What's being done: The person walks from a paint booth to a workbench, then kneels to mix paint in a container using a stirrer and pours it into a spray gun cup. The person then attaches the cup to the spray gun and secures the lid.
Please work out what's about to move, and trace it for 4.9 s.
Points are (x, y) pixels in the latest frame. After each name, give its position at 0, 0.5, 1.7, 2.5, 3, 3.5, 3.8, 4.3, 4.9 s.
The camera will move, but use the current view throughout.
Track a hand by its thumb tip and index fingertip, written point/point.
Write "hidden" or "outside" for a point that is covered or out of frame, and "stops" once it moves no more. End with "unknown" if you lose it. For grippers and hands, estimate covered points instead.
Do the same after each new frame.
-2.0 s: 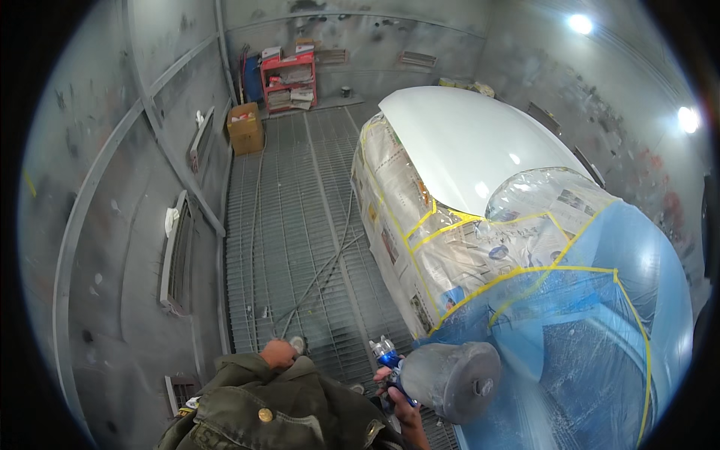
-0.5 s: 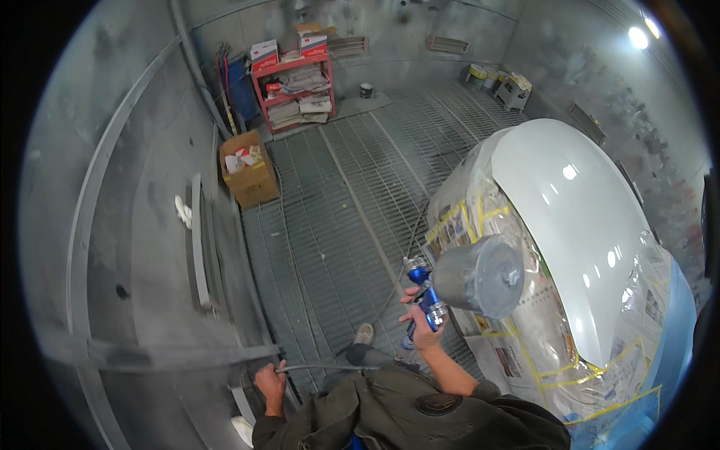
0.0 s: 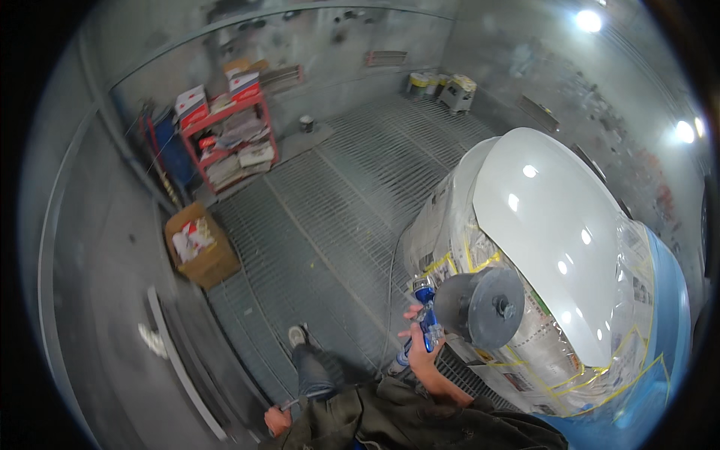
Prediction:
blue spray gun with grey cup: (439, 308) (360, 257) (391, 89) (423, 77) (458, 75) (484, 71) (501, 69) (527, 65) (538, 72)
round grey cup lid: (497, 307) (383, 245) (408, 85) (439, 78) (473, 77) (499, 74) (518, 71) (542, 69) (553, 74)
grey air hose: (295, 402) (427, 352) (423, 150) (425, 99) (426, 86) (444, 69) (466, 66) (493, 63) (503, 73)
left hand: (288, 403)/(280, 413) (276, 258)/(264, 260) (316, 118)/(308, 120) (356, 89)/(349, 90) (388, 84)/(383, 83) (428, 79)/(428, 80) (461, 76)/(464, 79) (493, 66)/(495, 73) (509, 74)/(508, 78)
right hand: (414, 324)/(416, 307) (341, 249)/(345, 244) (383, 86)/(385, 85) (420, 75)/(423, 75) (454, 73)/(459, 74) (476, 67)/(484, 72) (492, 65)/(498, 71) (519, 62)/(520, 64) (531, 68)/(532, 70)

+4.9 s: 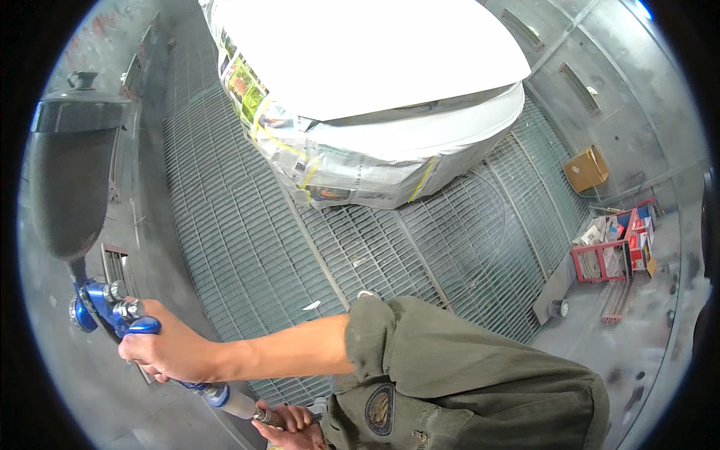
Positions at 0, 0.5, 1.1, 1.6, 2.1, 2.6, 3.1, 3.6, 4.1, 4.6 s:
blue spray gun with grey cup: (90, 281) (140, 282) (173, 280) (221, 320) (168, 248) (134, 160) (130, 93) (136, 51) (154, 28) (156, 18)
round grey cup lid: (81, 107) (134, 200) (137, 248) (192, 316) (146, 268) (112, 171) (117, 94) (127, 43) (150, 17) (152, 10)
grey air hose: (281, 423) (248, 380) (484, 222) (484, 222) (484, 222) hidden hidden hidden hidden hidden
left hand: (245, 419)/(254, 399) (257, 374)/(260, 376) (286, 385)/(283, 386) (265, 369)/(264, 371) (220, 316)/(222, 319) (175, 258)/(176, 261) (131, 181)/(132, 183) (136, 116)/(137, 118) (144, 79)/(145, 82) (148, 60)/(150, 62)
right hand: (123, 352)/(118, 335) (152, 318)/(157, 315) (192, 307)/(176, 269) (238, 333)/(213, 306) (182, 251)/(163, 235) (146, 163)/(137, 151) (135, 102)/(134, 85) (141, 59)/(142, 48) (156, 39)/(160, 29) (154, 27)/(159, 19)

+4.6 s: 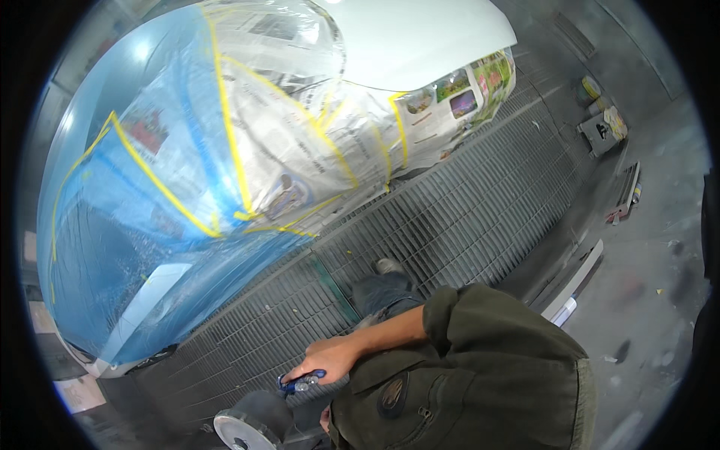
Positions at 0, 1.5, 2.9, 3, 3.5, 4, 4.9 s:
blue spray gun with grey cup: (279, 398) (147, 407) (123, 428) (128, 431) (131, 437) (134, 444) outside
round grey cup lid: (244, 434) (135, 398) (121, 427) (127, 430) (129, 437) (130, 441) outside
left hand: (334, 409)/(330, 407) (205, 434)/(208, 434) (126, 430)/(126, 431) (128, 431)/(129, 432) (131, 437)/(132, 439) (136, 445)/(137, 446) outside
right hand: (321, 380)/(282, 381) (152, 411)/(150, 409) (115, 424)/(116, 424) (113, 420)/(115, 420) (118, 442)/(120, 443) outside outside

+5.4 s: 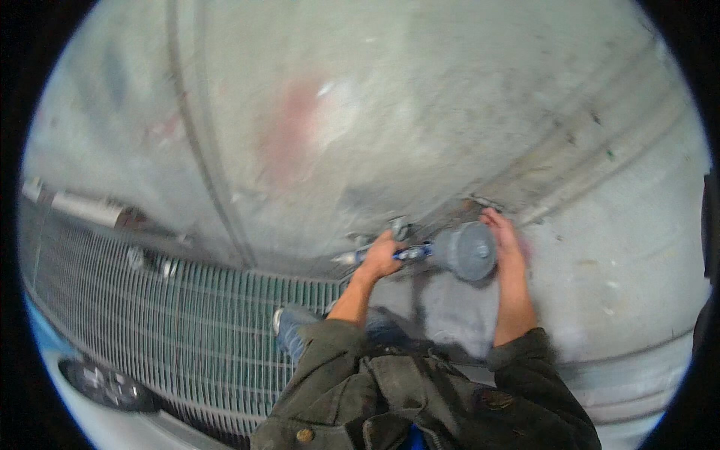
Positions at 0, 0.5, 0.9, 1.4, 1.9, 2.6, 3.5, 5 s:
blue spray gun with grey cup: (430, 252) (412, 259) (425, 260) (421, 278) (405, 290) (354, 195) (330, 91) (213, 16)
round grey cup lid: (477, 251) (457, 262) (479, 252) (464, 283) (444, 317) (378, 218) (337, 87) (211, 14)
grey metal booth door: (349, 124) (349, 124) (349, 124) (332, 107) (285, 78) (209, 62) (227, 108) hidden
left hand: (398, 260)/(405, 248) (379, 269)/(386, 254) (403, 270)/(404, 262) (407, 271)/(406, 253) (372, 169)/(375, 170) (294, 103)/(297, 103) (295, 106)/(293, 105) (201, 5)/(198, 4)
right hand: (490, 209)/(483, 210) (482, 216)/(475, 218) (429, 255)/(413, 256) (427, 267)/(417, 263) (421, 265)/(410, 262) (364, 196)/(355, 197) (331, 84)/(326, 88) (214, 17)/(214, 18)

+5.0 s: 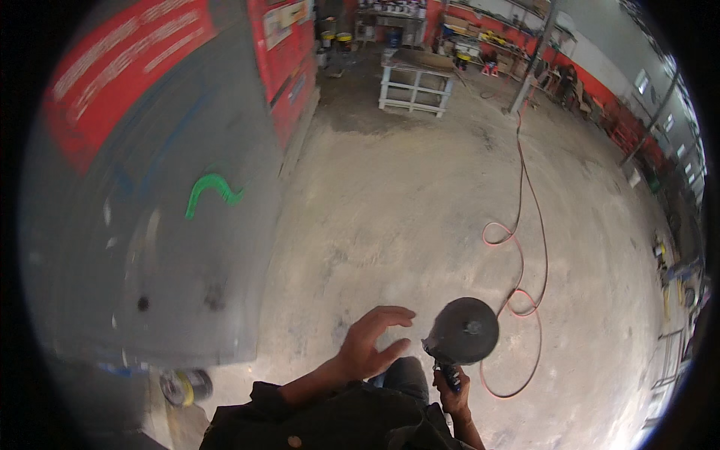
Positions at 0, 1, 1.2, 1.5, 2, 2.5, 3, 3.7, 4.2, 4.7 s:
blue spray gun with grey cup: (448, 353) (505, 118) (505, 107) (516, 90) (517, 72) (501, 53) (474, 38) (433, 26) (402, 22) (365, 19)
round grey cup lid: (467, 330) (504, 97) (504, 87) (516, 63) (506, 41) (487, 37) (465, 30) (430, 17) (406, 14) (378, 14)
left hand: (402, 331)/(406, 310) (511, 86)/(516, 81) (513, 79)/(513, 73) (517, 67)/(520, 62) (504, 36)/(504, 41) (480, 32)/(487, 36) (460, 27)/(462, 29) (429, 14)/(426, 19) (407, 11)/(401, 16) (380, 11)/(375, 17)
right hand: (434, 367)/(437, 363) (506, 121)/(504, 117) (507, 113)/(508, 109) (519, 94)/(520, 89) (517, 74)/(516, 72) (502, 55)/(501, 53) (476, 40)/(475, 40) (437, 27)/(434, 25) (408, 22)/(405, 22) (372, 20)/(368, 19)

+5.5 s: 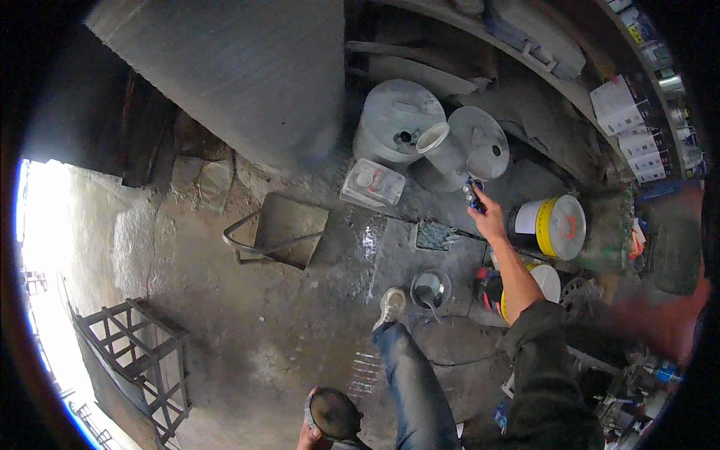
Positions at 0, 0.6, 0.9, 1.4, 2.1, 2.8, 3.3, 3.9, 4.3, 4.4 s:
blue spray gun with grey cup: (461, 173) (460, 150) (451, 127) (439, 114) (440, 116) (470, 355) (496, 382) (481, 359) (458, 340) (457, 338)
round grey cup lid: (334, 413) (331, 415) (326, 420) (325, 425) (328, 427) outside outside (438, 433) (408, 356) (404, 342)
left hand: (315, 423)/(318, 384) (314, 417)/(324, 386) (310, 420)/(323, 391) (308, 424)/(322, 398) (309, 431)/(325, 408) outside outside (429, 445)/(427, 414) (393, 361)/(405, 338) (390, 345)/(407, 325)
right hand: (469, 210)/(473, 184) (479, 176)/(474, 154) (478, 153)/(462, 130) (467, 137)/(450, 119) (464, 139)/(456, 125) (456, 378)/(456, 378) (488, 396)/(486, 398) (479, 373)/(478, 370) (458, 354)/(459, 353) (457, 350)/(458, 349)

